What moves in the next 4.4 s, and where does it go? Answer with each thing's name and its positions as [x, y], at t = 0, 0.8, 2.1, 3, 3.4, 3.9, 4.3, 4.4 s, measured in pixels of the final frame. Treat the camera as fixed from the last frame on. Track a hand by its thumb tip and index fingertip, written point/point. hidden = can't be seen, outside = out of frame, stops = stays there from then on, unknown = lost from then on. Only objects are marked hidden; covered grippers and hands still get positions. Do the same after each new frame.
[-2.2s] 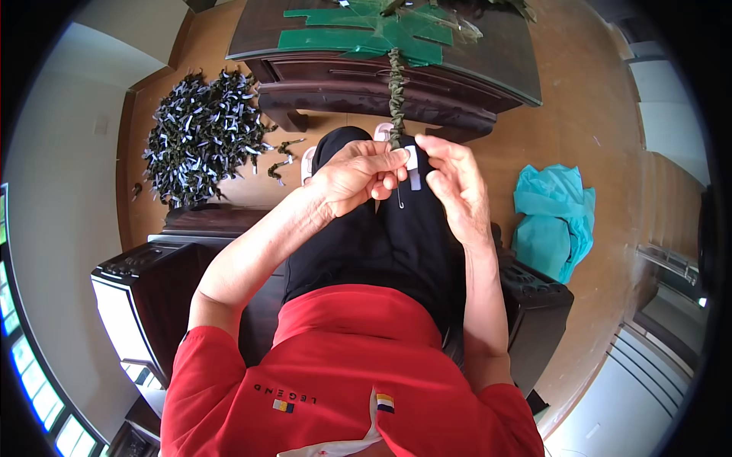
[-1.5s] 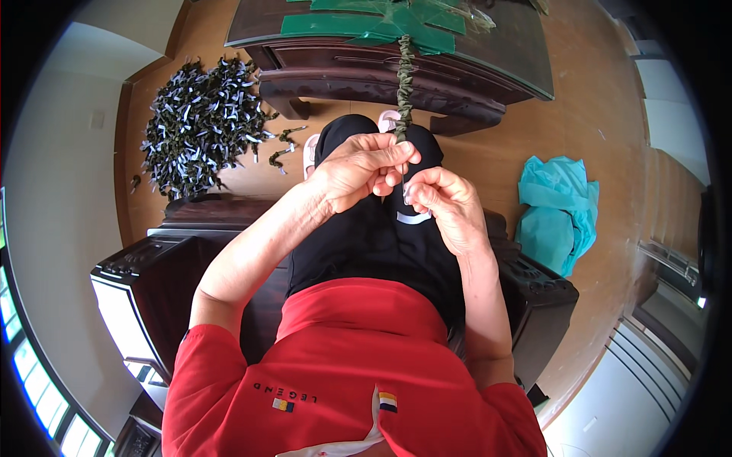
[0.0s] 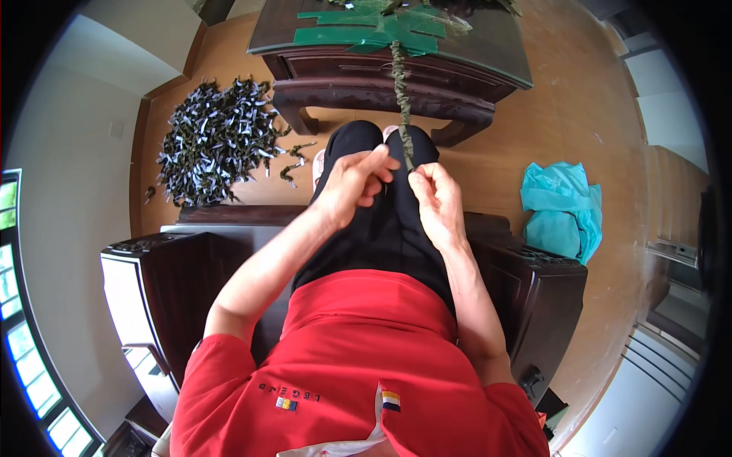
olive green fabric tube: [401, 101] [408, 92] [440, 225] [446, 275] [450, 297] [395, 264] [333, 208] [336, 215]
white elastic strip: hidden [432, 180] [449, 314] hidden hidden [379, 201] [357, 174] [348, 190]
left hand: [393, 167]/[392, 176] [420, 149]/[415, 164] [427, 223]/[428, 246] [446, 228]/[451, 255] [446, 236]/[451, 247] [388, 216]/[397, 219] [344, 173]/[348, 181] [344, 171]/[348, 179]
right hand: [406, 184]/[410, 186] [420, 174]/[423, 176] [448, 325]/[440, 331] [446, 368]/[449, 374] [447, 364]/[453, 369] [420, 276]/[428, 282] [350, 184]/[361, 184] [352, 175]/[362, 179]

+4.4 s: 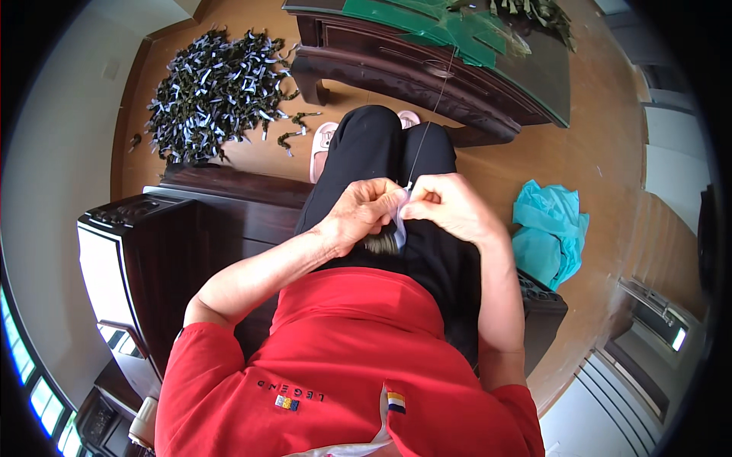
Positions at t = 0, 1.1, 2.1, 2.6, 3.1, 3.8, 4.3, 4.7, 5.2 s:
olive green fabric tube: [381, 242] [417, 271] [294, 45] outside hidden hidden hidden hidden hidden
white elastic strip: [399, 217] [444, 233] [512, 137] outside hidden hidden hidden hidden hidden
olive green fabric tube: hidden hidden hidden hidden [552, 10] [581, 25] [574, 63] [562, 95] [559, 101]
left hand: [399, 194]/[402, 205] [439, 224]/[434, 236] [482, 146]/[487, 138] [257, 4]/outside outside outside [550, 106]/[544, 104] [515, 151]/[533, 147] [515, 158]/[531, 161]
right hand: [410, 203]/[418, 209] [443, 248]/[447, 236] [534, 133]/[519, 166] outside [609, 51]/[605, 44] [560, 51]/[557, 44] [539, 121]/[543, 126] [523, 167]/[519, 168] [531, 168]/[531, 166]

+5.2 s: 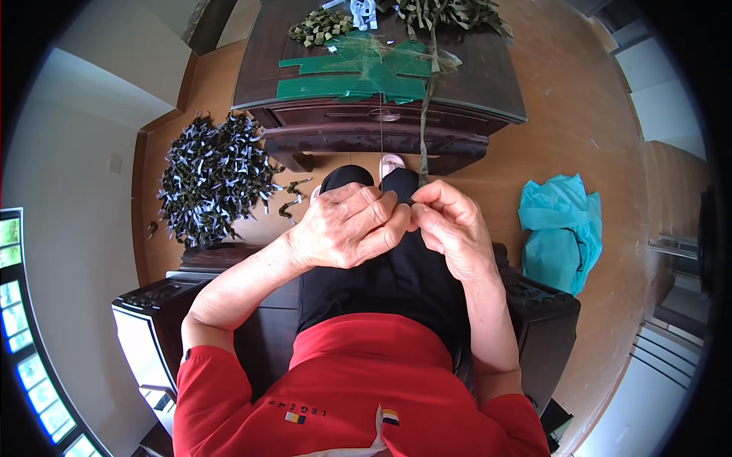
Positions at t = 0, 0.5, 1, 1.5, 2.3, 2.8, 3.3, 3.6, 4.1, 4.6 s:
olive green fabric tube: [424, 131] [421, 153] [421, 170] [421, 178] [407, 185] [417, 244] [399, 312] [372, 315] [376, 274] [378, 266]
small olive green fabric loop: hidden [379, 225] [385, 229] [389, 249] [388, 244] [385, 312] hidden hidden hidden hidden
left hand: [392, 212]/[402, 211] [382, 216]/[383, 212] [382, 234]/[391, 218] [383, 253]/[394, 242] [390, 255]/[393, 246] [375, 310]/[377, 309] [363, 330]/[365, 329] [364, 323]/[366, 318] [372, 275]/[373, 271] [372, 251]/[374, 253]
right hand: [413, 214]/[413, 212] [409, 236]/[410, 235] [406, 247]/[407, 248] [404, 260]/[406, 261] [404, 256]/[406, 243] [390, 328]/[390, 325] [377, 344]/[378, 343] [372, 322]/[372, 322] [380, 277]/[379, 276] [380, 254]/[378, 256]

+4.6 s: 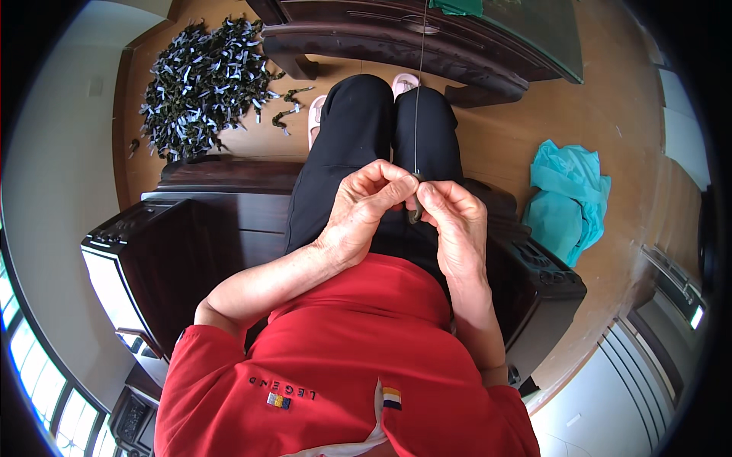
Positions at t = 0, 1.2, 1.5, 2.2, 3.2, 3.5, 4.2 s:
olive green fabric tube: [414, 209] [417, 43] [422, 61] [405, 54] outside outside [409, 0]
left hand: [409, 185]/[413, 189] outside/[432, 15] [429, 1]/[432, 27] [416, 97]/[409, 129] [405, 32]/[413, 56] [406, 29]/[414, 50] [413, 63]/[423, 78]
right hand: [421, 192]/[416, 193] [411, 66]/[401, 93] [408, 103]/[403, 130] [411, 52]/[406, 66] outside outside unknown

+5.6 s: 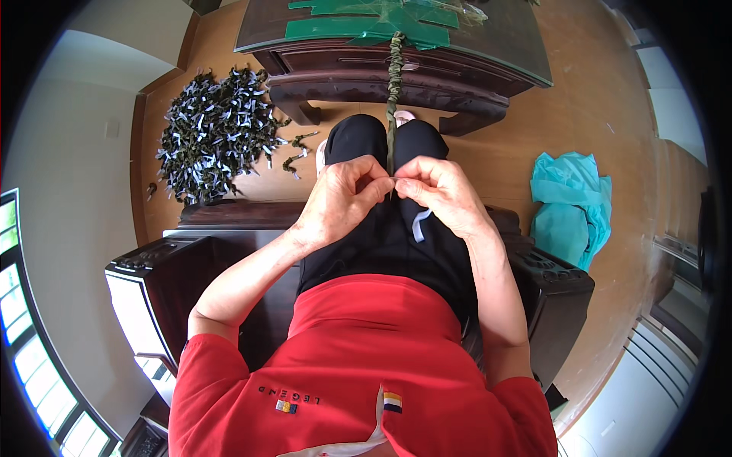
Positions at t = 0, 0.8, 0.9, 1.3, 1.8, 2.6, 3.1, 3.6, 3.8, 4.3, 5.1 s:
olive green fabric tube: [393, 97] [410, 115] [411, 116] [412, 119] [415, 122] [438, 273] [450, 342] [449, 347] [434, 355] [422, 323] [330, 239]
small olive green fabric loop: hidden hidden hidden hidden hidden hidden hidden hidden [436, 322] [427, 299] hidden
white elastic strip: [419, 223] [436, 224] [437, 224] [439, 222] [444, 226] [446, 376] [440, 432] [442, 385] [442, 353] [418, 303] [324, 211]
left hand: [388, 193]/[381, 198] [421, 188]/[419, 200] [419, 187]/[416, 199] [424, 192]/[416, 202] [428, 194]/[420, 206] [436, 361]/[420, 362] [457, 313]/[455, 322] [460, 275]/[465, 296] [435, 351]/[439, 364] [402, 257]/[416, 272] [343, 200]/[354, 210]
right hand: [402, 188]/[398, 182] [421, 214]/[424, 211] [421, 215]/[427, 211] [421, 212]/[429, 208] [424, 216]/[431, 213] [438, 372]/[433, 376] [439, 411]/[440, 414] [441, 414]/[446, 416] [456, 399]/[453, 394] [427, 335]/[421, 335] [350, 175]/[357, 181]

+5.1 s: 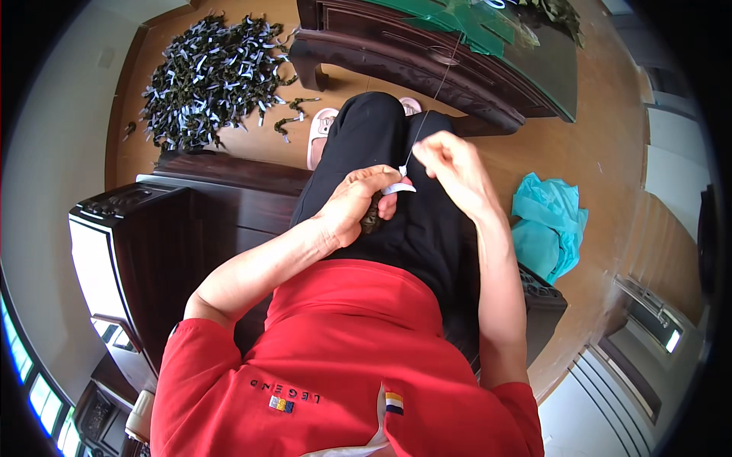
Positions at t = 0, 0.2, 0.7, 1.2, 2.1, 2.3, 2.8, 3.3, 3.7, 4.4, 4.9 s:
olive green fabric tube: [371, 217] [371, 222] hidden hidden outside hidden hidden hidden hidden hidden hidden
white elastic strip: [398, 185] [391, 188] [416, 167] [437, 218] outside hidden hidden hidden hidden hidden hidden
olive green fabric tube: hidden hidden hidden hidden outside outside [572, 37] [573, 117] [559, 196] [548, 154] [536, 92]
left hand: [395, 178]/[405, 191] [394, 185]/[403, 191] [421, 164]/[423, 167] [428, 225]/[425, 237] outside outside [560, 17]/[569, 38] [600, 153]/[603, 167] [562, 188]/[582, 185] [525, 139]/[545, 148] [503, 73]/[510, 71]
right hand: [410, 154]/[413, 162] [410, 141]/[409, 151] [426, 131]/[409, 135] [442, 236]/[449, 223] outside outside [593, 104]/[594, 101] [576, 191]/[562, 178] [570, 198]/[561, 196] [554, 160]/[546, 158] [532, 89]/[536, 85]

